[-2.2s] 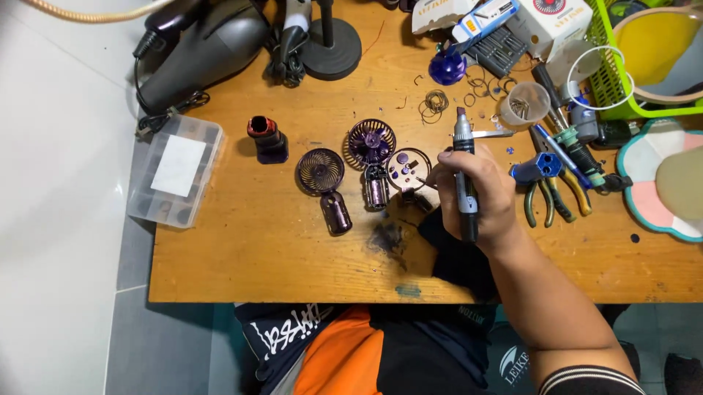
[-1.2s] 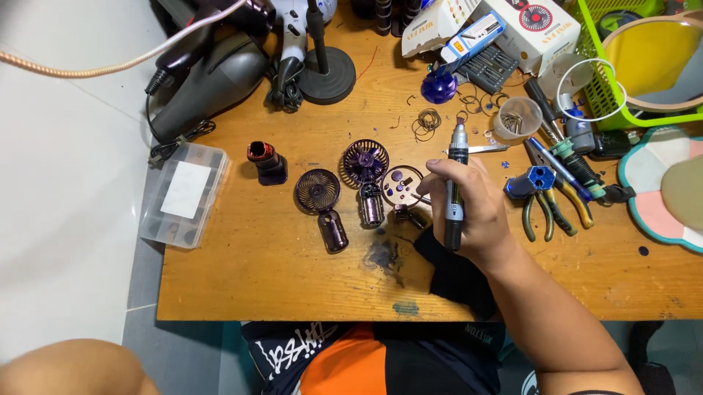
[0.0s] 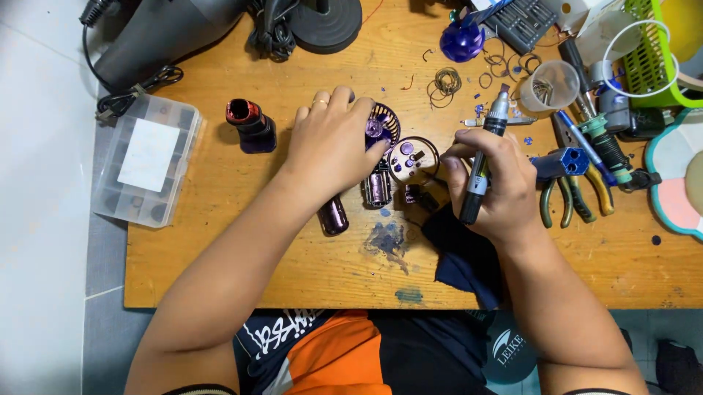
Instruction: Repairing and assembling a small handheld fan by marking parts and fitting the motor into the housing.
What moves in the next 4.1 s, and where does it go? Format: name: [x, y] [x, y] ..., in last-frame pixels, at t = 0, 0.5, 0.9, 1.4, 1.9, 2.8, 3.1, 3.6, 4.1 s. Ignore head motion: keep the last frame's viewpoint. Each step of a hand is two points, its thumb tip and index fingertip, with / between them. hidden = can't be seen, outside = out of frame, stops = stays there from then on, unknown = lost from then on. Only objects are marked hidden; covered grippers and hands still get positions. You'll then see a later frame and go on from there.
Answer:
black and silver marker: [484, 159] [465, 157] [468, 166] [468, 162] [470, 165] [438, 183] [465, 197] [482, 214] [465, 223]
black marker cap: [427, 201] [427, 201] [427, 201] [427, 201] [427, 201] [418, 195] [413, 193] [378, 181] [394, 197]
left hand: [381, 147]/[366, 110] [389, 137]/[376, 101] [244, 49]/[238, 61] [212, 9]/[218, 17] [191, 14]/[197, 14] [396, 199]/[399, 194] [399, 219]/[398, 177] [363, 180]/[382, 167] [379, 195]/[395, 188]
right hand: [450, 154]/[455, 135] [439, 164]/[442, 142] [437, 171]/[440, 148] [441, 167]/[439, 145] [442, 168]/[440, 147] [418, 212]/[425, 172] [421, 211]/[439, 186] [492, 242]/[464, 182] [459, 225]/[423, 202]

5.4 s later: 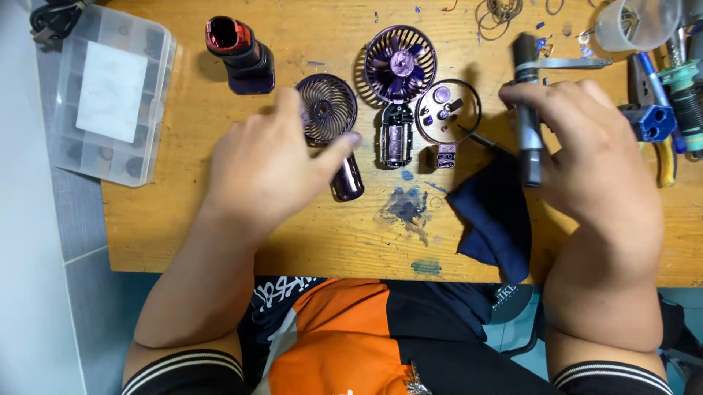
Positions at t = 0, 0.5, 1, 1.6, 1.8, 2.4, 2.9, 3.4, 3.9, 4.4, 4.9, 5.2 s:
black and silver marker: [528, 112] [529, 106] [519, 104] [533, 112] [539, 115] [562, 128] [562, 128] [562, 128] [562, 128] [562, 128] [562, 128] [556, 126]
black marker cap: [525, 53] [534, 69] [505, 87] [508, 88] [509, 88] [513, 89] [513, 89] [513, 89] [513, 89] [513, 89] [506, 101] [503, 106]
purple spiral fan grille with handle shell: [330, 126] [335, 103] stops
purple fan motor housing with handle frame: [398, 88] [398, 88] [398, 87] [460, 101] [470, 108] [419, 173] [416, 177] [418, 182] [421, 178] [384, 151] [381, 151] [376, 147]
purple fan propeller: [401, 64] [401, 64] [403, 62] [471, 81] [483, 89] [432, 158] [431, 171] [433, 176] [437, 173] [519, 113] [493, 86] [500, 97]
left hand: [356, 135]/[297, 119] [343, 133]/[306, 97] [408, 154]/[361, 141] [419, 175]/[397, 140] [433, 188]/[405, 140] [402, 144]/[431, 103] [410, 153]/[422, 99] [424, 157]/[436, 98] [423, 150]/[437, 93] [363, 104]/[399, 71] [357, 106]/[400, 82] [354, 105]/[394, 82]
right hand: [522, 119]/[508, 96] [543, 137]/[504, 114] [513, 118]/[503, 105] [523, 113]/[549, 36] [519, 108]/[524, 42] [452, 156]/[443, 102] [427, 184]/[429, 133] [428, 185]/[430, 151] [437, 179]/[432, 149] [506, 124]/[523, 86] [497, 105]/[507, 74] [491, 123]/[503, 80]

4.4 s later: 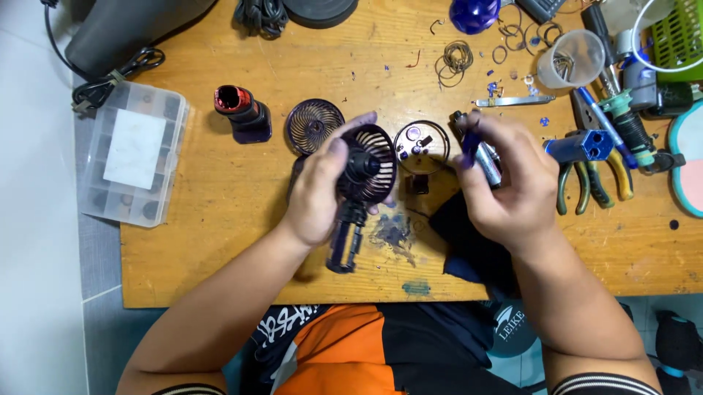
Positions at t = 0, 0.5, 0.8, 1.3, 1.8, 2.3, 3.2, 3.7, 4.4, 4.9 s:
black and silver marker: [483, 157] [483, 157] [483, 154] [483, 150] [495, 107] [495, 130] stops
black marker cap: [460, 123] [460, 133] [460, 138] [460, 145] [484, 104] stops
purple fan motor housing with handle frame: [361, 181] [358, 181] [355, 178] [356, 183] [354, 181] [353, 179] [358, 178] [359, 178] [397, 200] [419, 185]
purple fan propeller: [470, 143] [450, 122] [460, 131] [487, 165] [467, 139] [454, 145] [457, 138] stops
small purple hinge block: [418, 184] [418, 184] [418, 184] [418, 184] [418, 184] [418, 184] [442, 118] [443, 92] [440, 99] [440, 99]
left hand: [339, 143]/[371, 115] [336, 146]/[373, 124] [334, 144]/[368, 124] [340, 149]/[371, 130] [336, 145]/[368, 126] [330, 141]/[365, 126] [339, 146]/[370, 127] [336, 144]/[373, 125] [376, 175]/[398, 135] [363, 179]/[355, 143]
right hand: [459, 152]/[467, 121] [455, 138]/[458, 112] [455, 152]/[460, 117] [486, 179]/[493, 145] [468, 154]/[470, 119] [470, 166]/[461, 137] [433, 138]/[430, 97] [439, 112]/[435, 72] [408, 192]/[407, 148] [423, 187]/[430, 160]

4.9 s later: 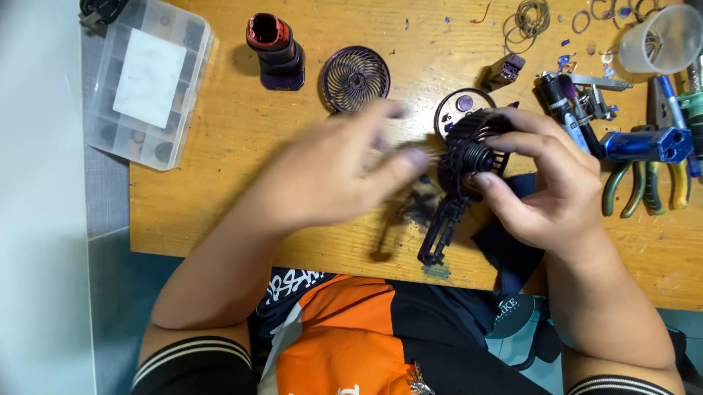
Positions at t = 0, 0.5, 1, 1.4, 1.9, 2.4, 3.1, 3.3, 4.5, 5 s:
purple spiral fan grille with handle shell: [355, 82] [372, 76] [394, 61] stops
purple fan motor housing with handle frame: [468, 168] [470, 157] [463, 161] [447, 162] [446, 169] [447, 169] [448, 169] [447, 170] [443, 163] [442, 163]
left hand: [416, 154]/[405, 110] [379, 130]/[356, 102] [447, 169]/[456, 96] [448, 190]/[463, 99] [449, 201]/[461, 102] [451, 200]/[462, 102] [453, 203]/[463, 106] [452, 202]/[464, 104] [451, 198]/[455, 104] [454, 191]/[455, 101]
right hand: [478, 171]/[492, 141] [479, 162]/[496, 134] [474, 166]/[483, 136] [458, 167]/[472, 132] [459, 174]/[465, 149] [463, 173]/[466, 151] [464, 171]/[470, 151] [464, 170]/[470, 150] [459, 169]/[469, 155] [456, 170]/[467, 165]

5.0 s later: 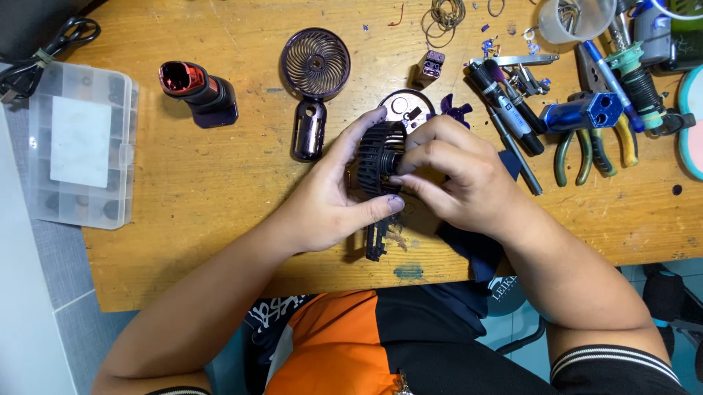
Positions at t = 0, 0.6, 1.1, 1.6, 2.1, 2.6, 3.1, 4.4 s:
purple fan motor housing with handle frame: [381, 172] [366, 162] [359, 160] [351, 155] [349, 154] [372, 169] [370, 171] [374, 177]
small black ring: [394, 165] [419, 77] [403, 69] [395, 73] [387, 77] stops
left hand: [397, 199]/[381, 110] [382, 193]/[360, 107] [375, 189]/[351, 102] [369, 184]/[342, 94] [360, 179]/[337, 93] [388, 199]/[367, 109] [388, 201]/[370, 116] [380, 203]/[374, 114]
right hand: [396, 177]/[406, 170] [419, 71]/[426, 66] [405, 71]/[405, 49] [396, 69]/[394, 65] [407, 91]/[405, 76] [377, 177]/[379, 142] [380, 177]/[380, 146] [386, 179]/[383, 155]

